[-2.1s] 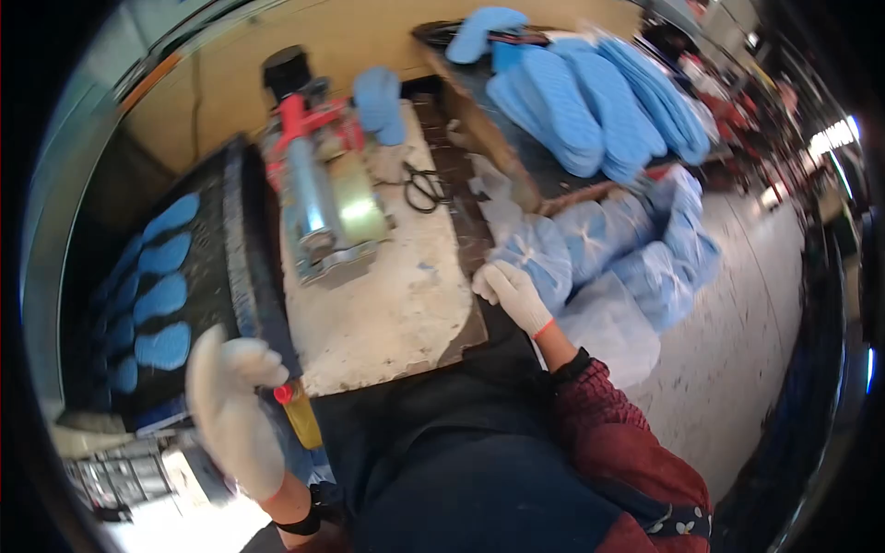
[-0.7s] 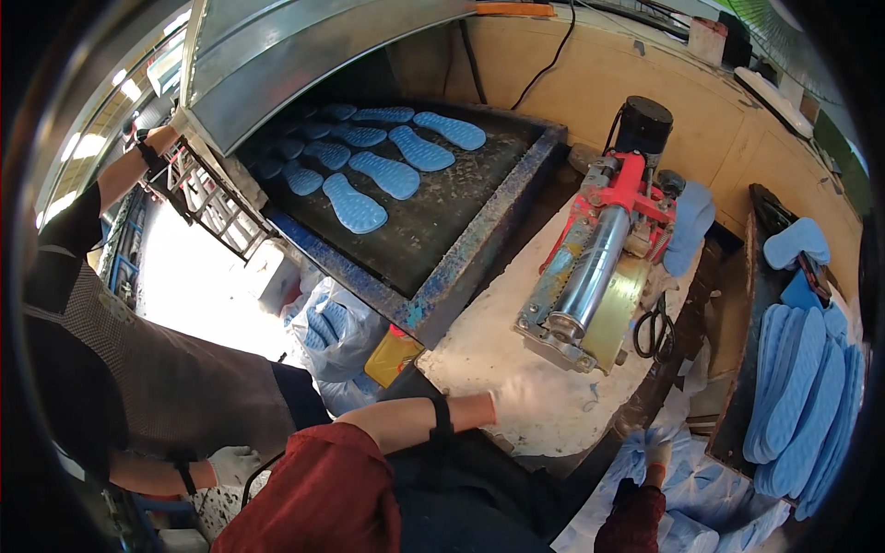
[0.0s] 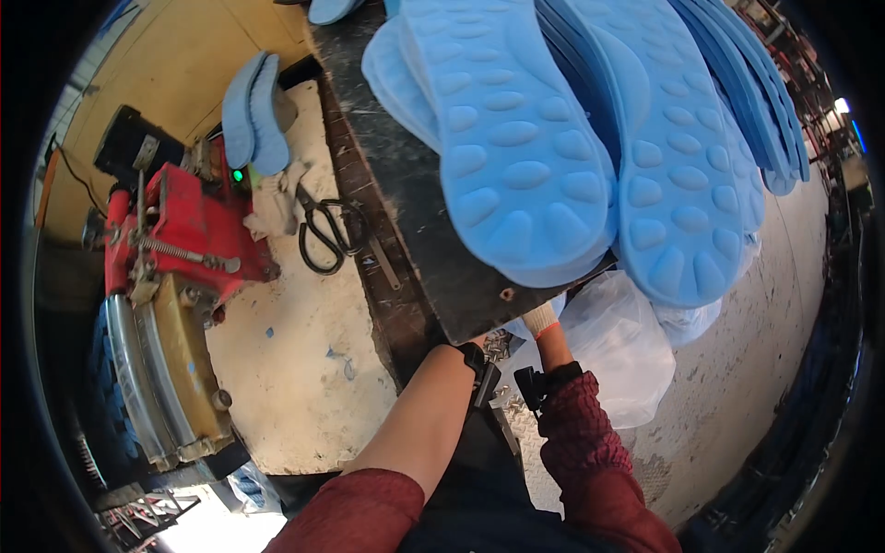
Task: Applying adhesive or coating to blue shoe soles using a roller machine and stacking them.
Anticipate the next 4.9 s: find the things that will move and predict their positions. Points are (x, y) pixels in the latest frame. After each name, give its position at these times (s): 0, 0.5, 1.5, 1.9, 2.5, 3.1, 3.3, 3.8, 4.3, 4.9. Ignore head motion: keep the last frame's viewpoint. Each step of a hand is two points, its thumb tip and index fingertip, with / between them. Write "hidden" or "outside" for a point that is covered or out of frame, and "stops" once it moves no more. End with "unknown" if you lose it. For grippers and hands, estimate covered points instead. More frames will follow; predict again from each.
stack of blue insoles: hidden hidden hidden hidden hidden hidden hidden (462, 408) (364, 378) (344, 355)
clear plastic bag of insoles: (503, 286) (481, 295) (538, 301) (522, 298) (520, 313) (504, 316) (518, 311) (533, 300) (533, 300) (519, 293)
left hand: (518, 327)/(519, 317) (436, 273)/(447, 271) (449, 316)/(444, 316) (436, 318)/(431, 318) (449, 325)/(444, 323) (438, 318)/(440, 301) (447, 322)/(441, 316) (438, 475)/(423, 394) (312, 385)/(320, 347) (276, 367)/(267, 343)
right hand: (505, 290)/(508, 288) (484, 278)/(480, 289) (521, 280)/(543, 263) (496, 274)/(507, 270) (521, 261)/(544, 255) (506, 264)/(515, 256) (535, 282)/(542, 244) (483, 461)/(487, 352) (389, 376)/(410, 312) (537, 269)/(540, 272)

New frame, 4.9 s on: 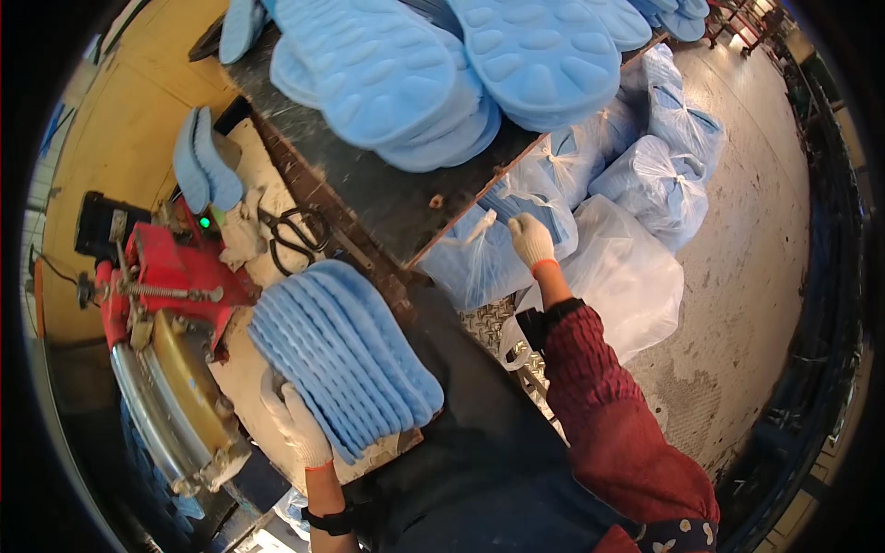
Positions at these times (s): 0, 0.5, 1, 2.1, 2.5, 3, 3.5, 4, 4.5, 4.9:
stack of blue insoles: (346, 357) (338, 378) (331, 397) (310, 424) (316, 412) (340, 381) (341, 364) (339, 367) (341, 386) (338, 368)
stack of blue insoles: hidden hidden hidden hidden hidden hidden (532, 216) (538, 223) (545, 231) (551, 238)
clear plastic bag of insoles: (495, 246) (500, 262) (481, 285) hidden hidden hidden (505, 223) (496, 247) (449, 364) (376, 524)
left hand: (285, 388)/(271, 369) (275, 393)/(271, 379) (246, 421)/(250, 409) (253, 411)/(259, 400) (277, 390)/(276, 385) (279, 386)/(276, 378) (279, 392)/(274, 376) stops
right hand: (505, 219)/(510, 222) (480, 246)/(479, 245) (497, 257)/(502, 226) (494, 242)/(499, 245) (501, 247)/(503, 250) (490, 254)/(513, 222) (563, 194)/(568, 174) (522, 238)/(547, 201) (538, 224)/(550, 193) (543, 225)/(542, 188)

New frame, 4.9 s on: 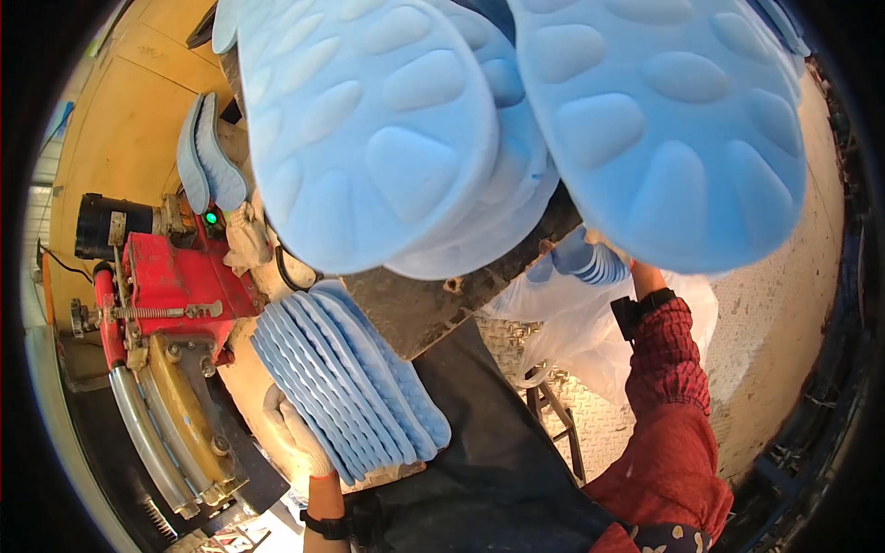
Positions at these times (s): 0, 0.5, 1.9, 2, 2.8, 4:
stack of blue insoles: (348, 380) (349, 372) (320, 420) stops
stack of blue insoles: (595, 260) (566, 333) outside outside outside outside
left hand: (285, 401)/(282, 385) (299, 436)/(280, 417) outside/(258, 538) outside/(259, 538) outside/(252, 532) outside/(251, 527)
right hand: (587, 242)/(590, 199) (601, 381)/(597, 283) outside outside outside outside

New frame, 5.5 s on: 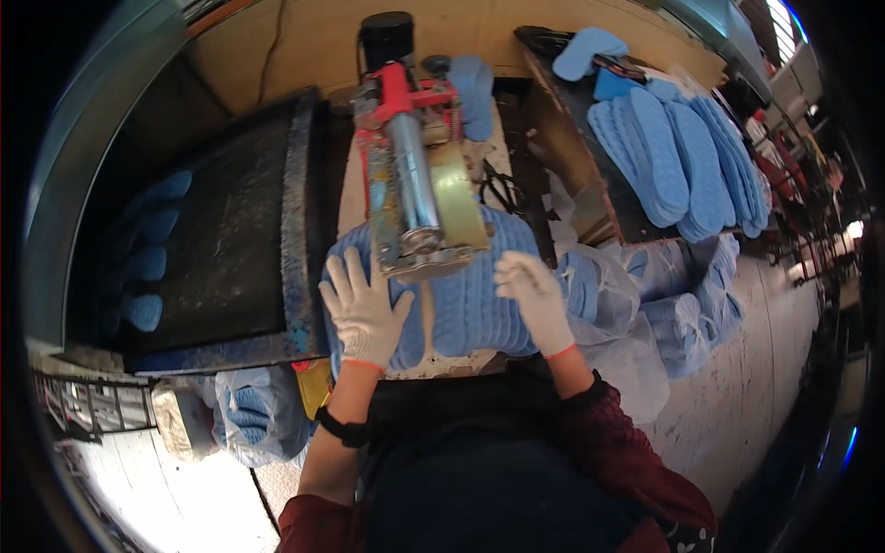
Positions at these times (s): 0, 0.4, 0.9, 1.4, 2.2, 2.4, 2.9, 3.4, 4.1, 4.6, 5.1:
stack of blue insoles: (477, 293) (491, 284) (487, 284) (485, 292) (491, 283) (492, 283) (487, 300) stops
blue insole: hidden hidden hidden hidden hidden hidden (721, 133) (478, 168) (443, 195) (391, 214) (375, 298)
left hand: (403, 295)/(374, 255) (446, 315)/(434, 278) (454, 313)/(428, 275) (460, 315)/(435, 268) (448, 315)/(426, 275) (447, 311)/(432, 283) (422, 318)/(418, 298) (321, 343)/(324, 310) (378, 180)/(362, 137) (343, 229)/(351, 195) (315, 278)/(365, 262)
right hand: (509, 279)/(504, 258) (531, 280)/(539, 254) (526, 280)/(517, 255) (500, 264)/(499, 241) (505, 260)/(498, 240) (622, 212)/(622, 197) (708, 140)/(723, 129) (529, 194)/(507, 162) outside (417, 552)/(376, 516) unknown

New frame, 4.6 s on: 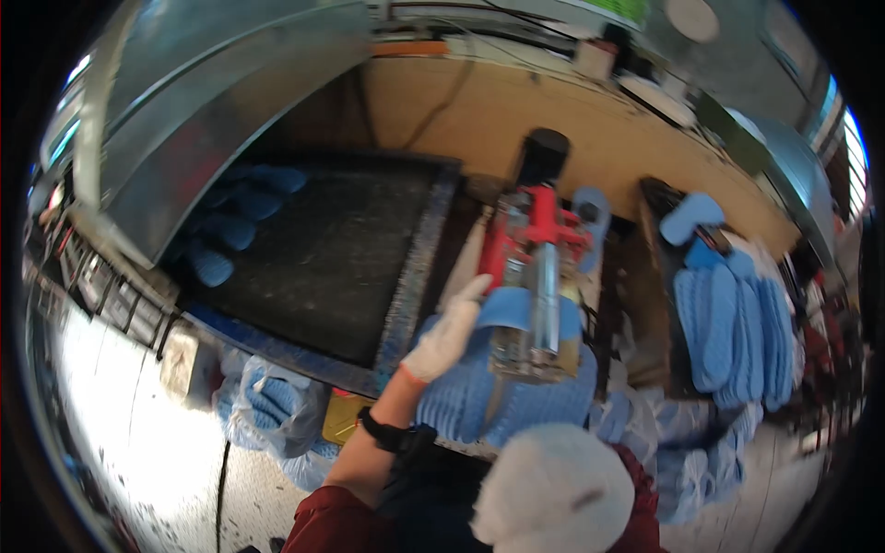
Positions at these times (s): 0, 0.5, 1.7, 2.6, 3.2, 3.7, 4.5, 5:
blue insole: (512, 310) (464, 369) (284, 267) (263, 269) stops
blue insole: hidden hidden hidden (620, 348) (554, 304) (559, 307) (458, 391) (308, 231)
left hand: (475, 306)/(485, 279) (427, 331)/(468, 336) (250, 259)/(274, 255) (271, 462)/(273, 445) (493, 263)/(504, 220) (513, 311)/(508, 267) (411, 349)/(448, 344) (285, 209)/(289, 217)
right hand: outside/(485, 527) outside (500, 374)/(508, 358) (627, 368)/(630, 341) (603, 357)/(625, 327) (525, 382)/(537, 354) (526, 371)/(540, 357) (529, 373)/(551, 357)

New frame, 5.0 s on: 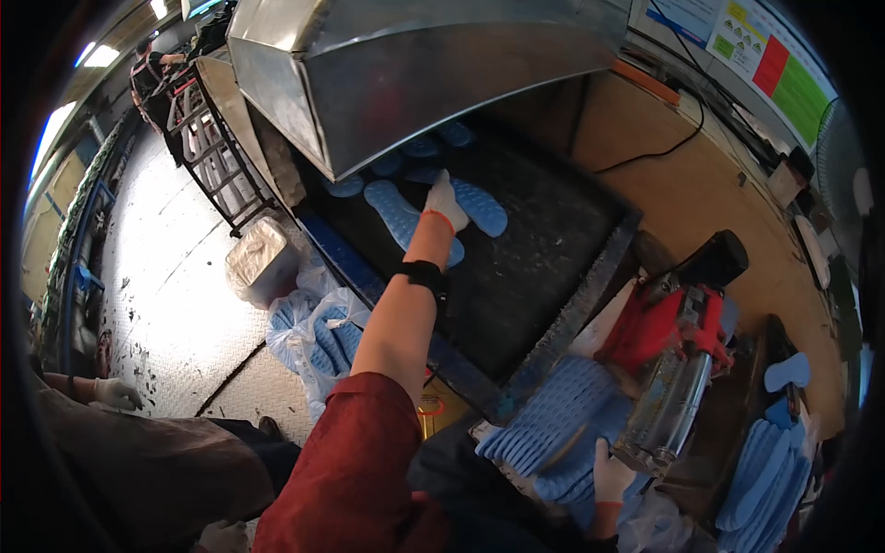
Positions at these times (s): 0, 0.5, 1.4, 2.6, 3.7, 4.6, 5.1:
blue insole: hidden (700, 430) (689, 397) (564, 294) (494, 168) stops
left hand: (459, 169)/(454, 177) (521, 264)/(505, 225) (658, 367)/(670, 329) (534, 227)/(569, 243) (595, 492)/(620, 450) (655, 353)/(657, 337) (641, 363)/(650, 340)
right hand: (602, 440)/(625, 434) (693, 458)/(709, 438) (607, 445)/(603, 436) unknown

